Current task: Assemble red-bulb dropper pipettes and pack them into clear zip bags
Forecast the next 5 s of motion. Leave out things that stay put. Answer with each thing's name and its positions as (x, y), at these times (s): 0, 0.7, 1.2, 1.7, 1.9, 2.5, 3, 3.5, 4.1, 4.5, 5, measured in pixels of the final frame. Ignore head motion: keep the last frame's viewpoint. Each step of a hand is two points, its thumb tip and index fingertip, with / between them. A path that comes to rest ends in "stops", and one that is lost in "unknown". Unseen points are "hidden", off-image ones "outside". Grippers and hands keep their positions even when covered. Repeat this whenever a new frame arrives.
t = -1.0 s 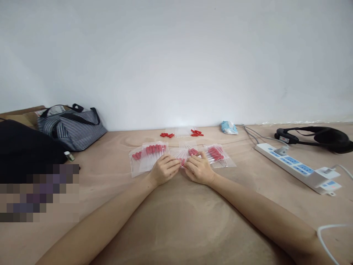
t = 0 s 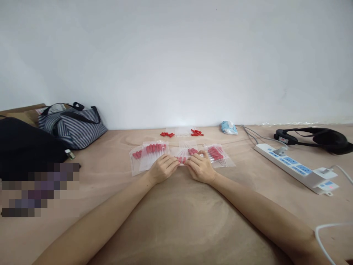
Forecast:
clear zip bag of red-bulb droppers: (156, 152) (156, 153) (155, 155) (171, 150) (178, 146) (183, 165) (181, 163) (181, 162) stops
left hand: (178, 164)/(179, 165) (161, 153)/(158, 150) (153, 151)/(146, 148) (168, 146)/(163, 147) (176, 154)/(173, 149) (173, 166)/(184, 163) (174, 176)/(182, 166) (170, 173)/(173, 174) (170, 173)/(172, 174) (168, 171)/(174, 173) (172, 170)/(176, 170)
right hand: (188, 164)/(187, 165) (195, 154)/(193, 156) (190, 159)/(189, 157) (178, 156)/(180, 145) (179, 156)/(178, 152) (191, 164)/(184, 160) (196, 174)/(193, 174) (194, 172)/(194, 173) (197, 171)/(193, 172) (195, 170)/(192, 171) (191, 169)/(191, 171)

